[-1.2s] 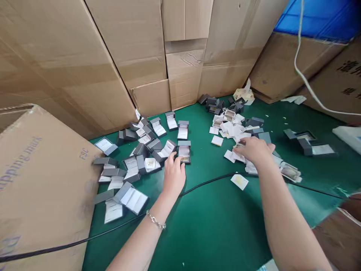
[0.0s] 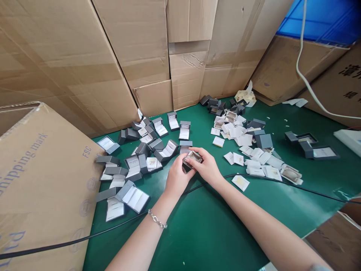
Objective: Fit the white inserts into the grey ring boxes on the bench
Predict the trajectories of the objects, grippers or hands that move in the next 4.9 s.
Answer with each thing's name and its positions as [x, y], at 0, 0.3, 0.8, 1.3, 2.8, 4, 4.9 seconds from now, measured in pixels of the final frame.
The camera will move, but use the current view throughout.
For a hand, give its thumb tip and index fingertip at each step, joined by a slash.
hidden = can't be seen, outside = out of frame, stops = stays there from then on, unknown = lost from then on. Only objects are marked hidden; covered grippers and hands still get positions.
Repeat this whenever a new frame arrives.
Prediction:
grey ring box: [186, 151] [186, 148] [186, 148] [186, 152] [187, 150] [188, 148] [182, 121]
white ring insert: [193, 157] [193, 157] [196, 161] [194, 152] [186, 157] [187, 155] [182, 125]
left hand: [193, 168]/[188, 155] [193, 165]/[189, 153] [194, 166]/[192, 153] [189, 169]/[182, 155] [188, 168]/[180, 154] [188, 168]/[183, 157] [188, 169]/[184, 158]
right hand: [187, 159]/[188, 150] [199, 146]/[190, 151] [199, 158]/[194, 160] [192, 157]/[199, 155] [188, 160]/[182, 153] [189, 163]/[182, 154] [176, 132]/[178, 124]

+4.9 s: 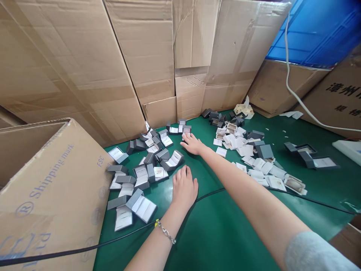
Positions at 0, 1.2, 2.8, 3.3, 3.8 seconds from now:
grey ring box: hidden [207, 113] [197, 117] [244, 193] [214, 174]
bunch of grey ring boxes: [217, 119] [214, 122] [194, 151] stops
grey ring box: hidden hidden [207, 180] [205, 178] [210, 157]
left hand: [193, 178]/[189, 168] [195, 178]/[190, 167] [195, 178]/[189, 164] [193, 174]/[192, 169] [188, 169]/[186, 165]
right hand: [181, 142]/[183, 135] [205, 118]/[211, 112] [199, 119]/[198, 115] [231, 185]/[219, 188] [208, 167]/[202, 164]

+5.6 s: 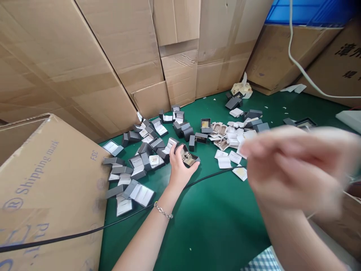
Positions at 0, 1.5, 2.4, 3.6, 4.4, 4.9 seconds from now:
grey ring box: [188, 157] [194, 158] [195, 155] [198, 157] [193, 153] [189, 147]
white lid insert: hidden [192, 156] [194, 156] [197, 158] [191, 152] [188, 147]
left hand: [195, 162]/[182, 146] [202, 168]/[186, 146] [203, 172]/[192, 148] [202, 173]/[195, 150] [196, 165]/[183, 143] [192, 162]/[184, 145]
right hand: [244, 142]/[229, 134] [197, 156]/[193, 156] [197, 156]/[193, 158] [203, 159]/[197, 159] [232, 141]/[227, 135] [232, 140]/[227, 133]

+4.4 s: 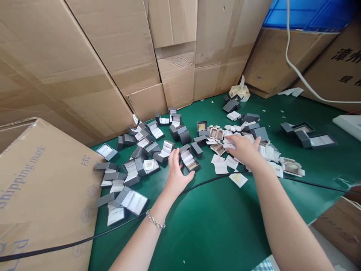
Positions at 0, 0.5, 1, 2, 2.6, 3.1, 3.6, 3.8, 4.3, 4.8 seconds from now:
grey ring box: [189, 158] [185, 152] [187, 154] stops
white ring insert: [229, 142] [228, 142] [229, 136] [190, 160] [190, 162] stops
left hand: [193, 171]/[179, 148] [189, 167]/[180, 150] [189, 163]/[188, 163] [189, 168]/[189, 159] [188, 170]/[189, 158] [188, 169]/[189, 159] [188, 168]/[189, 160] [188, 168]/[189, 159] [187, 170]/[186, 159] [187, 169]/[188, 162]
right hand: [229, 146]/[224, 139] [229, 145]/[225, 137] [227, 140]/[225, 129] [194, 165]/[184, 162] [190, 167]/[183, 162] stops

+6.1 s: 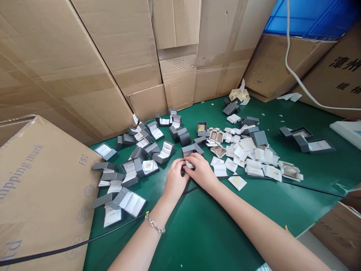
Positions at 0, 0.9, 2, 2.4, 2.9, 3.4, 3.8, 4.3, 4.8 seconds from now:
flat white insert: hidden hidden hidden hidden hidden [210, 143] [211, 143] [211, 142] [195, 152]
right hand: [186, 166]/[183, 161] [188, 165]/[181, 160] [195, 164]/[192, 169] [193, 167]/[193, 176] [192, 163]/[188, 163] [197, 159]/[196, 164] [215, 148]/[211, 153] [217, 143]/[214, 143] [203, 154]/[196, 148]

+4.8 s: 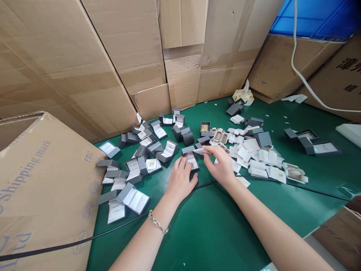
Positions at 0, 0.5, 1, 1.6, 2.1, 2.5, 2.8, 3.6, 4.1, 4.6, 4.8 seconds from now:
grey ring box: [191, 159] [189, 156] [189, 156] [190, 157] [190, 157] [190, 157] [189, 157] [195, 165] [187, 160] [180, 135] [180, 136]
bunch of grey ring boxes: [183, 135] [183, 135] [183, 135] [183, 135] [183, 135] [183, 135] [183, 135] [183, 135] [183, 135] [175, 120] [174, 121]
white ring insert: [193, 164] hidden hidden hidden hidden hidden hidden [196, 172] [188, 165] [179, 138] [181, 140]
flat white insert: [200, 151] [190, 157] [190, 159] [191, 160] [190, 160] [190, 160] [190, 159] [187, 158] [185, 158] [178, 133] [179, 134]
left hand: [195, 174]/[194, 168] [191, 170]/[193, 168] [191, 170]/[194, 167] [191, 170]/[193, 168] [192, 170]/[193, 168] [191, 171]/[193, 168] [190, 171]/[193, 165] [199, 177]/[197, 177] [198, 178]/[195, 187] [203, 184]/[197, 191] [203, 182]/[197, 190]
right hand: [207, 154]/[200, 147] [195, 161]/[189, 160] [194, 158]/[188, 155] [198, 156]/[191, 154] [195, 158]/[189, 153] [197, 159]/[189, 154] [198, 159]/[190, 155] [200, 160]/[193, 156] [191, 150]/[189, 153] [180, 128]/[179, 128] [184, 118]/[179, 112]

